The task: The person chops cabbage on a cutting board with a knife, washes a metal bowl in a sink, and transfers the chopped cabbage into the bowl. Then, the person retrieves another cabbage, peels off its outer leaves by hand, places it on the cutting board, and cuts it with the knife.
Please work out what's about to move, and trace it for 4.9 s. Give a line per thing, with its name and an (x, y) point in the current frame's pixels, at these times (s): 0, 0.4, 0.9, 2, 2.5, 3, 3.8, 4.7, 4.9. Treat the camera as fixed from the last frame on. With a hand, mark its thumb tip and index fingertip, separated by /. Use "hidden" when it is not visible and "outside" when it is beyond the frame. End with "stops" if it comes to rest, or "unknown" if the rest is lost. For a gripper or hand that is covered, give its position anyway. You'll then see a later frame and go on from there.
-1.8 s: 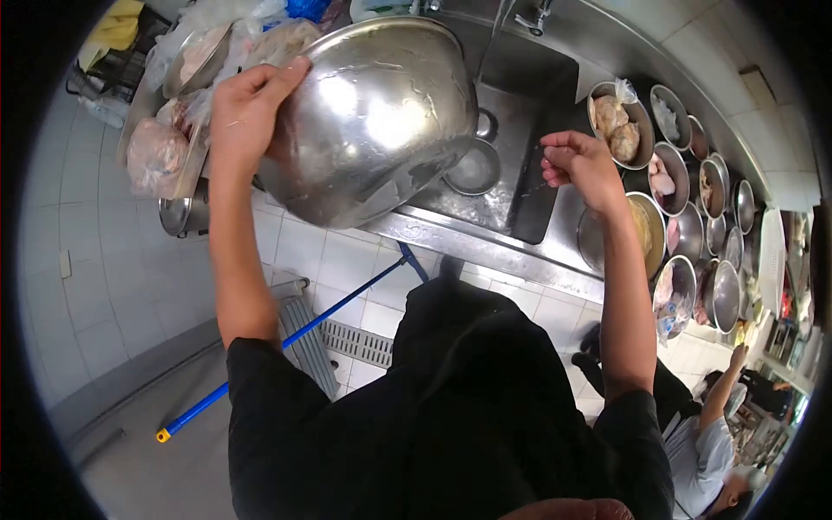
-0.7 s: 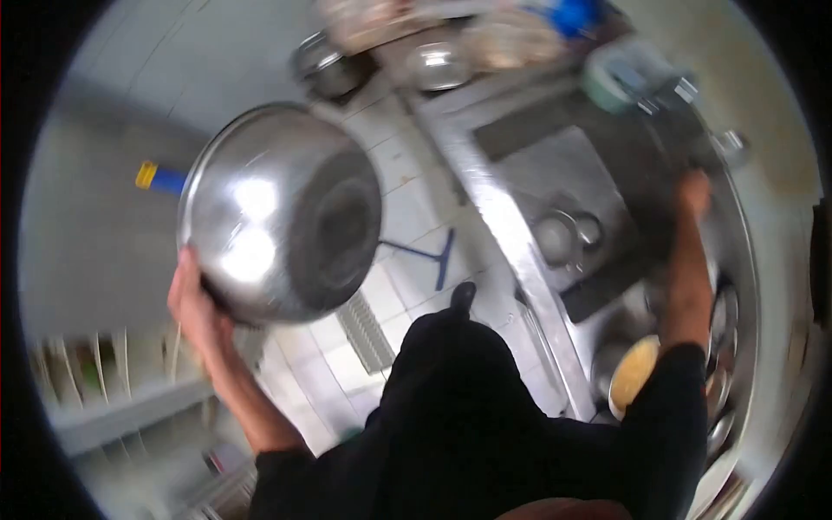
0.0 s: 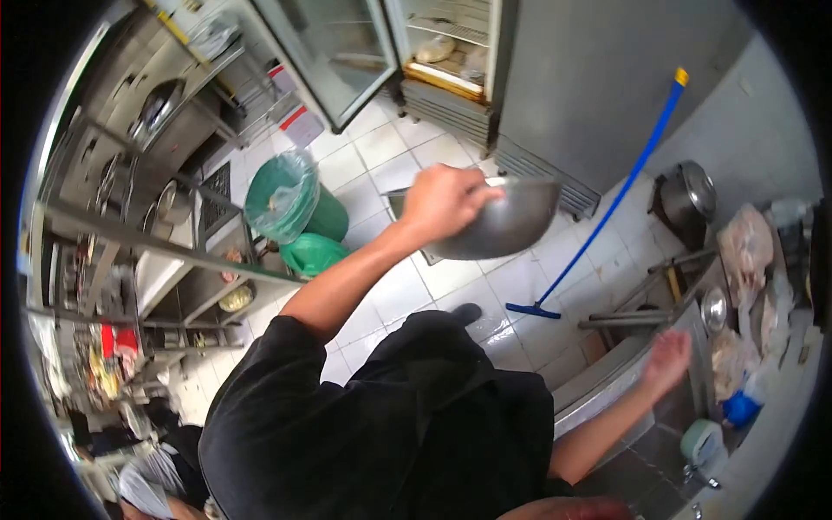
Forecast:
large stainless steel bowl: (491, 218) (371, 253) (257, 272) (123, 372) (109, 396) (115, 418) (145, 452) (131, 410) (136, 409)
left hand: (500, 195)/(477, 196) (406, 276)/(392, 265) (220, 280)/(212, 278) (124, 411)/(128, 399) (115, 443)/(116, 432) (126, 462)/(128, 455) (155, 464)/(157, 463) (137, 427)/(139, 425) (142, 428)/(144, 424)
right hand: (684, 341)/(672, 335) (453, 257)/(437, 285) (305, 270)/(309, 279) (126, 343)/(128, 348) (110, 367)/(112, 371) (112, 398)/(114, 398) (122, 415)/(128, 407) (105, 371)/(105, 363) (107, 374)/(106, 367)

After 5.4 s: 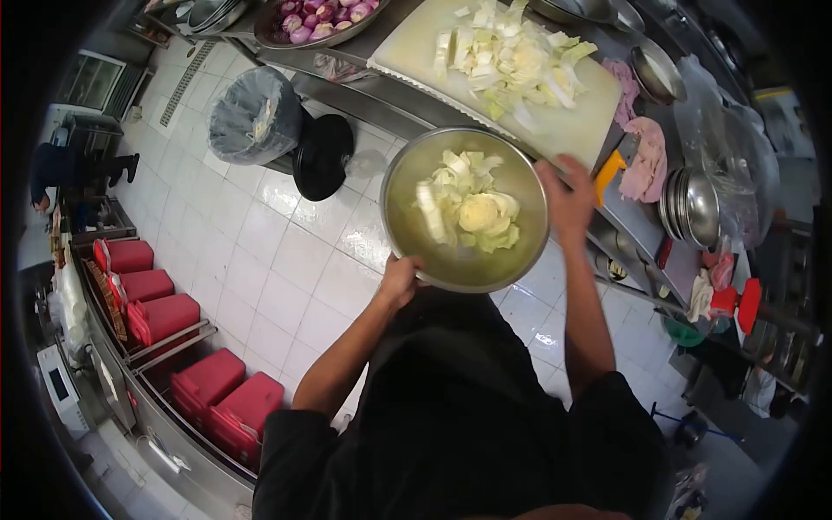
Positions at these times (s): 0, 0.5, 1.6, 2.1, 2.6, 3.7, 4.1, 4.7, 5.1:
large stainless steel bowl: (465, 211) (431, 173) (419, 157) (407, 149) (403, 136) (390, 128) (380, 125) (385, 113) (397, 95)
pile of chopped cabbage: (468, 201) (425, 172) (418, 164) (404, 146) (410, 143) (393, 133) (367, 116) (385, 117) (394, 96)
left hand: (423, 263)/(420, 244) (397, 244)/(390, 230) (385, 226)/(378, 213) (382, 215)/(379, 203) (370, 203)/(373, 191) (369, 190)/(370, 177) (367, 191)/(367, 181) (386, 163)/(381, 152) (423, 133)/(423, 130)
right hand: (538, 172)/(558, 161) (536, 59)/(542, 41) (504, 38)/(519, 20) (439, 126)/(452, 100) (515, 24)/(532, 16) (435, 20)/(440, 11) (391, 131)/(386, 121) (497, 224)/(496, 216) (461, 290)/(463, 286)

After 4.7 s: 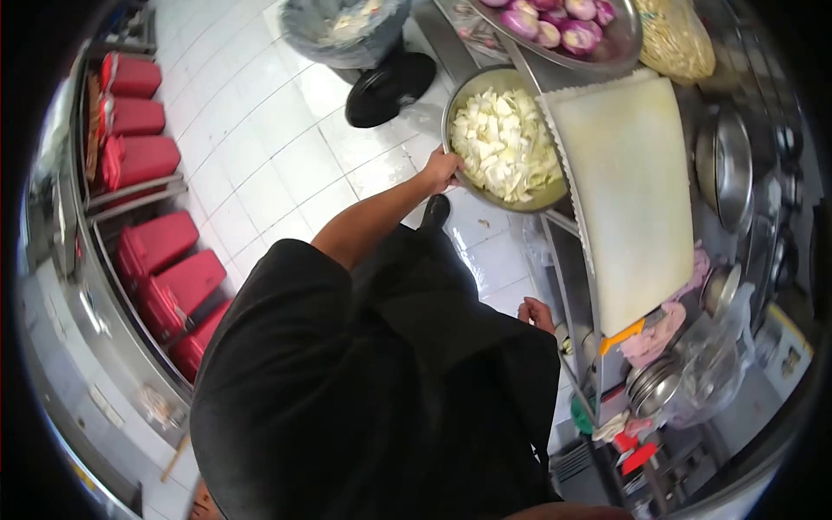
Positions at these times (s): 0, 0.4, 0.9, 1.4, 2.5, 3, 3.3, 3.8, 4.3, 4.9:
large stainless steel bowl: (507, 139) (529, 123) (543, 159) (543, 159) hidden hidden hidden hidden hidden hidden
pile of chopped cabbage: (504, 143) (527, 126) (545, 170) (545, 170) hidden hidden hidden hidden hidden hidden
left hand: (462, 166)/(462, 146) (515, 163)/(515, 154) (365, 139)/(359, 134) (467, 296)/(468, 292) (296, 472)/(300, 470) (356, 441)/(359, 439) (342, 438)/(345, 439) (266, 485)/(270, 485) outside outside
right hand: (522, 305)/(525, 299) (455, 335)/(460, 333) (389, 393)/(395, 391) (312, 412)/(318, 412) (268, 348)/(269, 345) (231, 480)/(229, 481) (213, 506)/(210, 506) (218, 445)/(218, 442) (222, 454)/(223, 453) (229, 456)/(230, 455)

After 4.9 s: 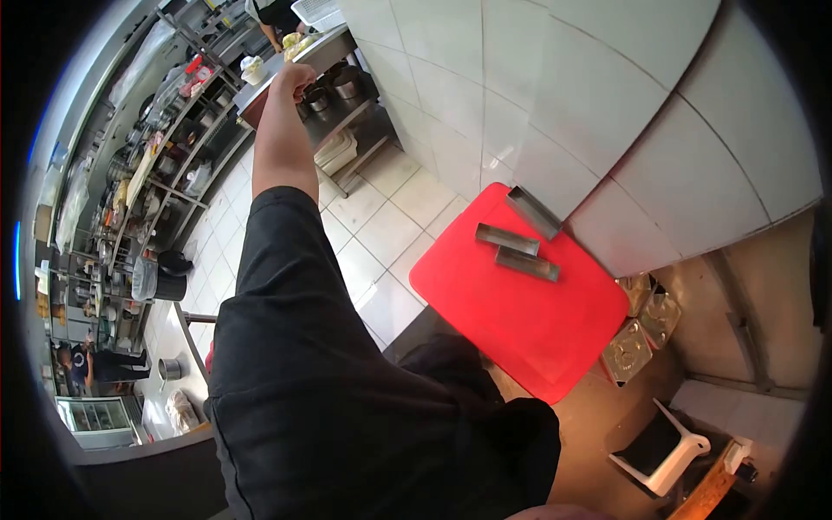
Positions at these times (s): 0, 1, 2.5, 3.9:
left hand: (310, 76)/(304, 76) (534, 409)/(526, 401) unknown
right hand: (560, 448)/(562, 447) outside outside unknown

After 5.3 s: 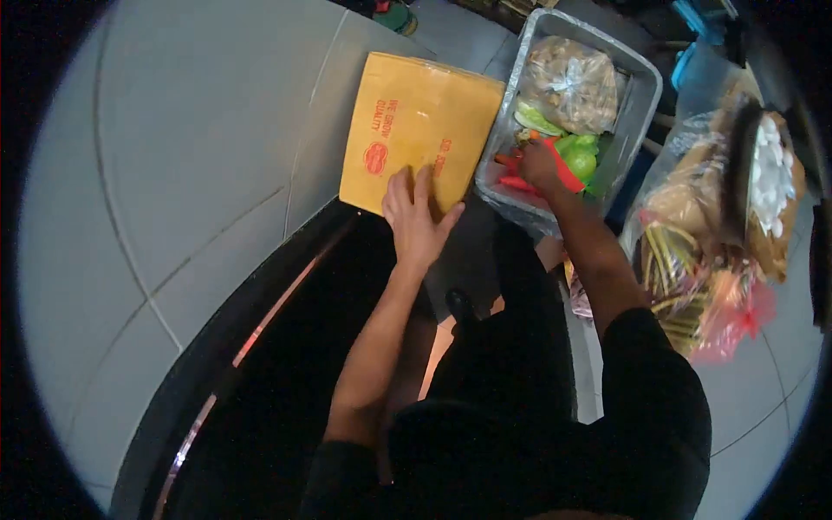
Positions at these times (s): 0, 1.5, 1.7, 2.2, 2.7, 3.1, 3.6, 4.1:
whole napa cabbage: (537, 117) hidden hidden (555, 129) (557, 126) (537, 118) (543, 130) (532, 134)
left hand: (457, 207)/(426, 169) (461, 200)/(424, 165) (459, 201)/(423, 167) (457, 203)/(421, 168) (447, 200)/(413, 169) (440, 198)/(405, 167) stops
right hand: (508, 162)/(519, 147) (509, 100)/(512, 96) (512, 101)/(514, 96) (512, 113)/(514, 108) (520, 121)/(523, 115) (529, 131)/(554, 114) (545, 121)/(548, 123) (518, 150)/(529, 135)

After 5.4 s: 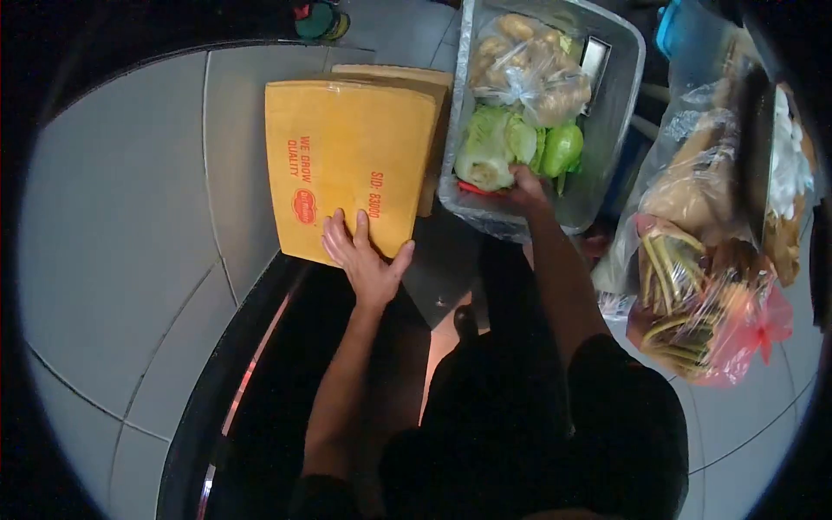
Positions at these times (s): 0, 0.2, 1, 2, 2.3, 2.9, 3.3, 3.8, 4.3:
whole napa cabbage: (494, 148) (497, 151) (515, 287) outside outside outside outside outside outside
dark door with metal handle: (273, 416) (273, 416) (273, 416) (273, 416) (242, 444) (150, 422) stops
left hand: (409, 243)/(360, 212) (407, 242)/(359, 212) (442, 406)/(382, 331) outside outside outside outside outside outside
right hand: (510, 166)/(501, 157) (516, 171)/(506, 163) (568, 355)/(550, 305) outside/(297, 515) outside outside outside outside outside

